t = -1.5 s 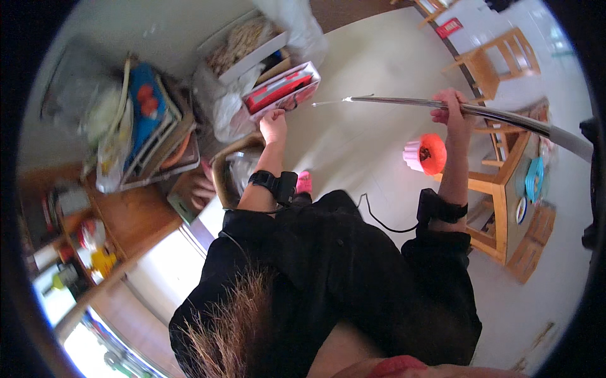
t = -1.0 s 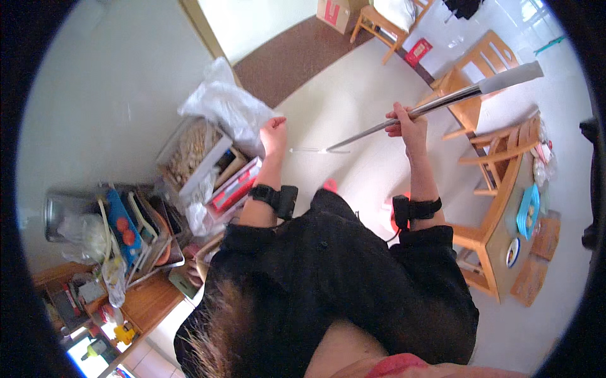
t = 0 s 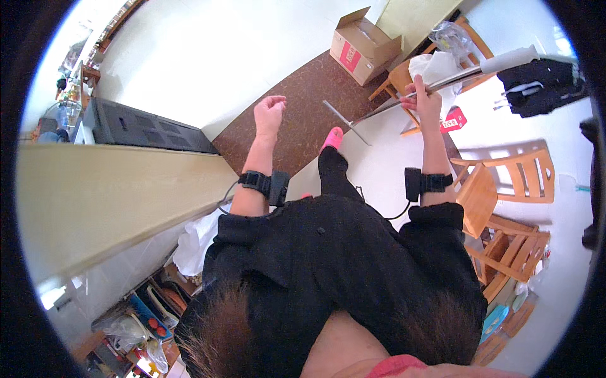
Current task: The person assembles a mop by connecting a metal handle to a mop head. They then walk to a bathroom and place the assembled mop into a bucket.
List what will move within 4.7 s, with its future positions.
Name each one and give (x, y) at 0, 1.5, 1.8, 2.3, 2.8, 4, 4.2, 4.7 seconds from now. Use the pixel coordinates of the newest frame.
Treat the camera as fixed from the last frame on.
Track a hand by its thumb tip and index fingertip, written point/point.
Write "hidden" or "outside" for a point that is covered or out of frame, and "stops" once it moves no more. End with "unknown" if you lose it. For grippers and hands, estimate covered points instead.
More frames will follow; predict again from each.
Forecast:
metal T-shaped mop with a white grip: (417, 94) outside outside outside outside outside outside outside
left hand: (281, 104)/(284, 100) outside outside outside outside outside outside outside
right hand: (417, 77)/(409, 90) outside outside unknown

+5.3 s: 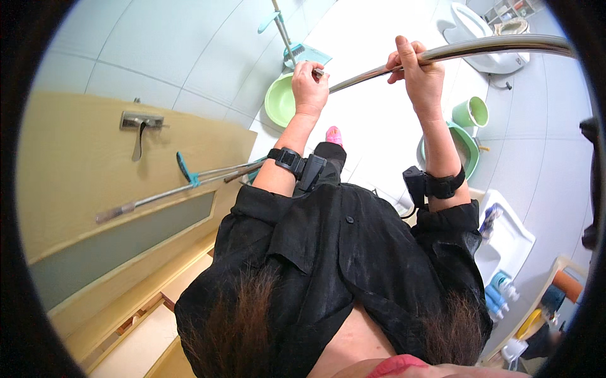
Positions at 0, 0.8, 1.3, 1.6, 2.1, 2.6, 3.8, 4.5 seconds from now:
metal T-shaped mop with a white grip: (417, 60) outside outside outside outside outside outside outside
left hand: (327, 76)/(321, 70) outside outside outside outside outside outside/(317, 1) outside
right hand: (398, 42)/(394, 61) outside outside outside outside outside unknown

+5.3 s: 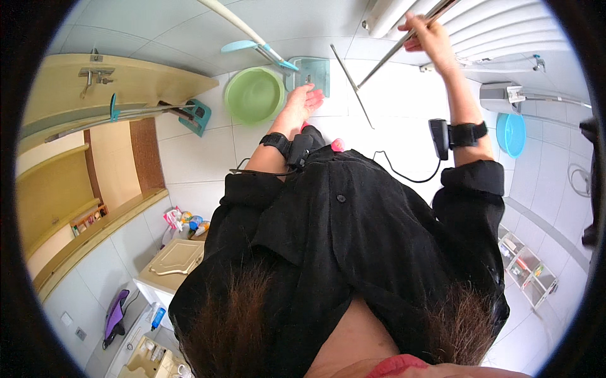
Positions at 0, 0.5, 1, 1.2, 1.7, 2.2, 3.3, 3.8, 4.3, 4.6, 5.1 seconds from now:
metal T-shaped mop with a white grip: (409, 36) (379, 41) (370, 41) (368, 37) (372, 29) (354, 15) hidden hidden hidden hidden hidden
light blue broom and dustpan set: (261, 45) (261, 45) (261, 45) (261, 45) (260, 57) (257, 92) (153, 205) (110, 209) (81, 196) (77, 192) (52, 176)
left hand: (310, 86)/(313, 85) (275, 92)/(277, 91) (256, 103)/(257, 102) (248, 78)/(240, 75) (276, 68)/(267, 68) (270, 100)/(262, 102) (167, 193)/(166, 195) (122, 203)/(121, 205) (92, 194)/(92, 195) (87, 189)/(87, 190) (61, 173)/(62, 174)
right hand: (412, 15)/(408, 26) (360, 49)/(364, 56) (359, 38)/(363, 45) (361, 30)/(367, 40) (365, 26)/(372, 33) (344, 14)/(350, 18) (183, 115)/(190, 114) (119, 152)/(124, 153) (74, 177)/(76, 179) (70, 173)/(74, 173) (54, 152)/(56, 153)

